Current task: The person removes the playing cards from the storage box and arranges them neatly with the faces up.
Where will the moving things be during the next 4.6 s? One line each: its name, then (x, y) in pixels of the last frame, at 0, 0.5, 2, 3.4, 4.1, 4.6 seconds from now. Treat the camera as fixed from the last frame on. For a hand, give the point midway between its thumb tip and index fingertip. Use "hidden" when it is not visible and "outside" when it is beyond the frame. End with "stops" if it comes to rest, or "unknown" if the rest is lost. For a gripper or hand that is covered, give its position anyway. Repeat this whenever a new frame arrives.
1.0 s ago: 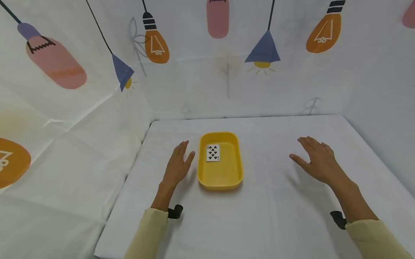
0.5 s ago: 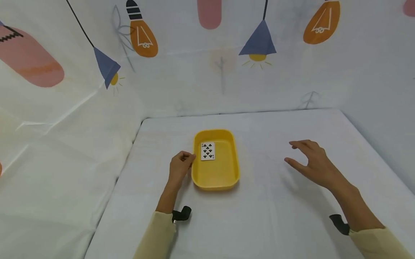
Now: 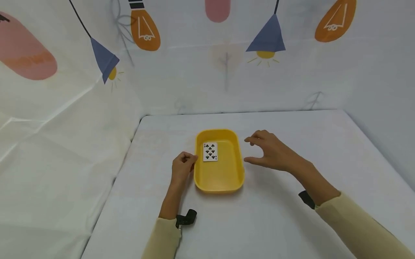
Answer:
eight of clubs playing card: (210, 152) (210, 152) (227, 141) (253, 150) (252, 149) (250, 148)
right hand: (248, 153) (218, 152) (233, 143) (260, 150) (225, 149) (214, 154)

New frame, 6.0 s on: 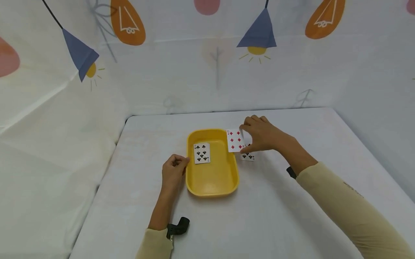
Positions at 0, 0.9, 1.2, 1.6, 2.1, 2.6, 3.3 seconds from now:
six of diamonds playing card: (235, 140) (265, 150) stops
right hand: (242, 143) (272, 153) (270, 151) (247, 146) (210, 152) (207, 156) (209, 152)

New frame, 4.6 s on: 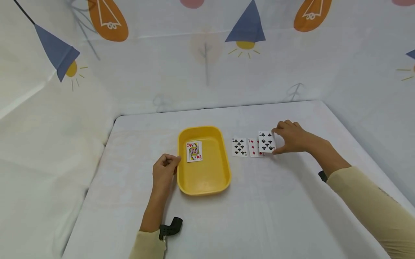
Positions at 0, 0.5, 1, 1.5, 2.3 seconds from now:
right hand: (275, 145) (280, 148) (271, 144) (228, 144) (199, 154)

